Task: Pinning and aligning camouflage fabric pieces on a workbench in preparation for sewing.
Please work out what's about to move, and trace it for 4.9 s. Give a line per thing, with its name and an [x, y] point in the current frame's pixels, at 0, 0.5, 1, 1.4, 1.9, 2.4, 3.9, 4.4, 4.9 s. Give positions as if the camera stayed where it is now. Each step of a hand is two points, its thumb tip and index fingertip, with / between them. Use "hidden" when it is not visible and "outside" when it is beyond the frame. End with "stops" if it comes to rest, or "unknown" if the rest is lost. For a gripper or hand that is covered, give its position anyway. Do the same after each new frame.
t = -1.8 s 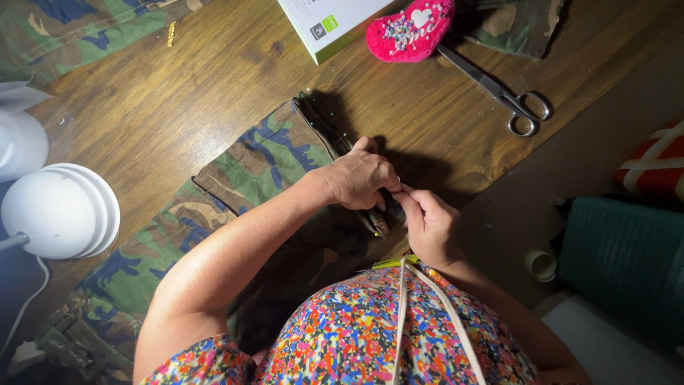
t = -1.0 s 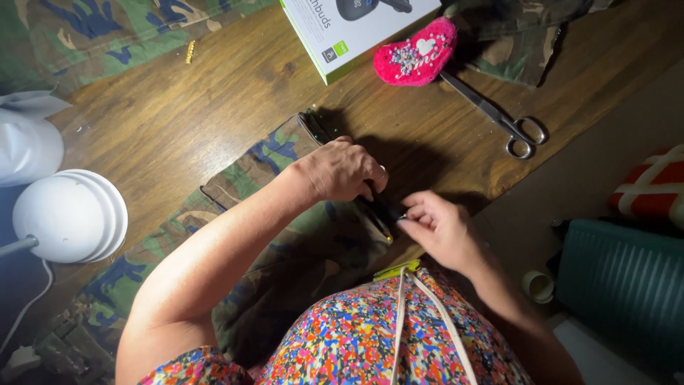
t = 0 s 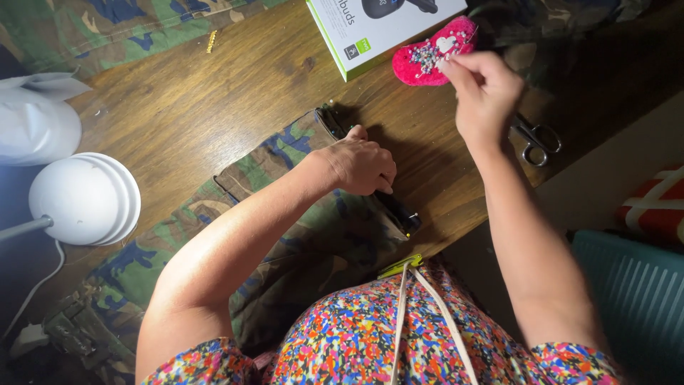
camouflage trousers: [274, 238] [274, 238] [274, 241] [273, 241] [273, 241] [273, 242] [285, 235] [290, 236] [290, 238]
sewing pin: [439, 62] [397, 189] [389, 194] [394, 188] [396, 191] hidden hidden hidden hidden
left hand: [389, 189]/[375, 193] [388, 193]/[385, 189] [393, 191]/[383, 191] [382, 206]/[385, 192] [383, 200]/[391, 192] [380, 192]/[380, 167] [389, 196]/[382, 181] [390, 178]/[386, 179] [388, 185]/[387, 171]
right hand: [441, 65]/[449, 69] [403, 187]/[404, 192] [390, 191]/[395, 198] [396, 189]/[399, 195] [400, 193]/[397, 197] [406, 217]/[418, 194] [405, 214]/[405, 208] [423, 225]/[414, 219] [423, 233]/[423, 230]

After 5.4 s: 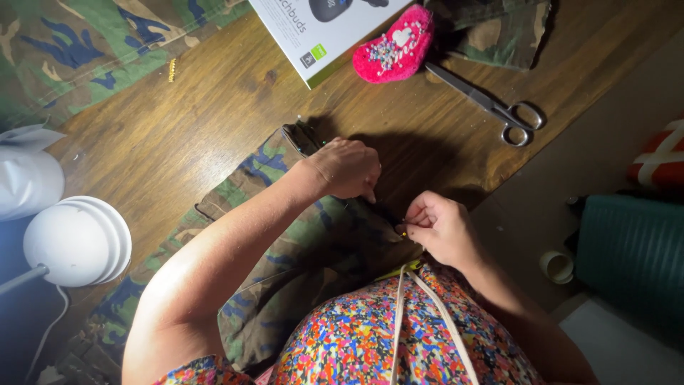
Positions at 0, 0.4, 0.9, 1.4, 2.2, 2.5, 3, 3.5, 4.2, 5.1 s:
sewing pin: hidden hidden [394, 60] [394, 194] [379, 200] [379, 199] [379, 197] [379, 195] [384, 195] [385, 206]
left hand: [376, 201]/[370, 190] [371, 202]/[364, 189] [368, 202]/[365, 182] [369, 197]/[367, 191] [371, 199]/[365, 197] [370, 197]/[363, 197] [369, 200]/[363, 200] [368, 210]/[365, 203] [374, 204]/[375, 200] [382, 212]/[377, 202]
right hand: [410, 230]/[408, 215] [393, 72]/[401, 54] [398, 51]/[413, 57] [398, 193]/[405, 193] [383, 199]/[391, 203] [374, 206]/[381, 212] [370, 210]/[378, 214] [381, 199]/[384, 200] [387, 193]/[387, 195] [390, 209]/[395, 213]

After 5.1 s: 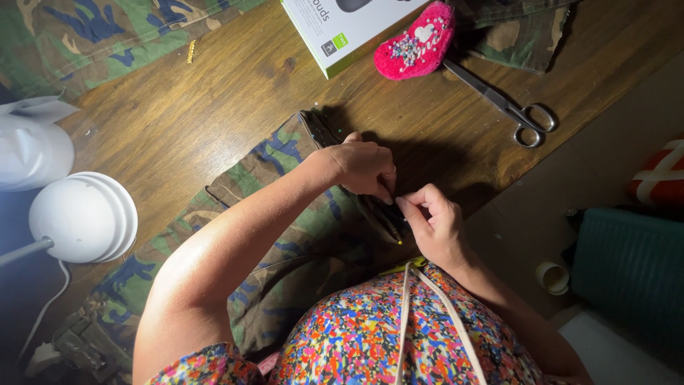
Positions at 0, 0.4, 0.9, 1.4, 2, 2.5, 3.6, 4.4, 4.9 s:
sewing pin: [397, 198] [399, 194] [396, 194] [394, 193] [400, 183] [391, 191] hidden hidden hidden
sewing pin: hidden hidden hidden hidden hidden hidden hidden [414, 68] [431, 60]
left hand: [392, 204]/[387, 194] [388, 201]/[383, 195] [386, 200]/[379, 195] [386, 208]/[382, 197] [383, 208]/[382, 194] [384, 206]/[382, 192] [372, 180]/[355, 168] [343, 144]/[346, 153] [346, 162]/[340, 147]
right hand: [401, 200]/[405, 205] [405, 197]/[410, 201] [387, 206]/[394, 210] [398, 194]/[400, 197] [403, 185]/[400, 190] [397, 191]/[395, 196] [421, 69]/[435, 61] [415, 58]/[429, 65] [434, 62]/[442, 67]

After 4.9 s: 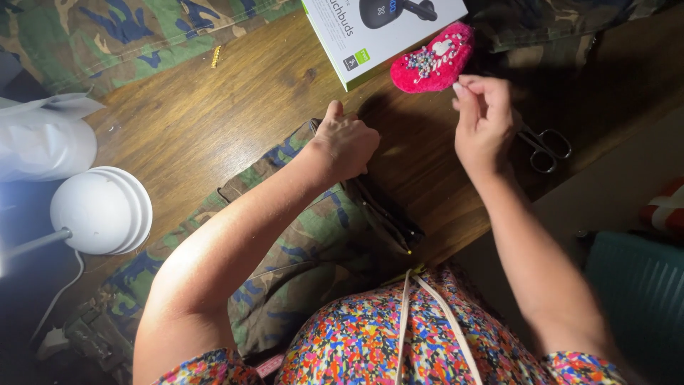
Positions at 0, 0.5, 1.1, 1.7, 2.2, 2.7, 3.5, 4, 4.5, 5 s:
sewing pin: [456, 82] [385, 174] [378, 182] [378, 180] [373, 182] [374, 180] [379, 174] hidden hidden hidden
left hand: [362, 173]/[357, 159] [366, 169]/[364, 157] [365, 173]/[355, 160] [368, 180]/[358, 167] [367, 182]/[360, 177] [369, 190]/[366, 180] [361, 183]/[370, 182] [370, 152]/[375, 141] [367, 143]/[343, 128] [324, 137]/[317, 123]
right hand: [459, 85]/[468, 90] [388, 176]/[395, 181] [382, 183]/[389, 186] [382, 182]/[391, 185] [375, 185]/[385, 188] [379, 184]/[385, 183] [381, 176]/[384, 178] [379, 192]/[387, 171] [391, 213]/[400, 200] [394, 207]/[398, 195]

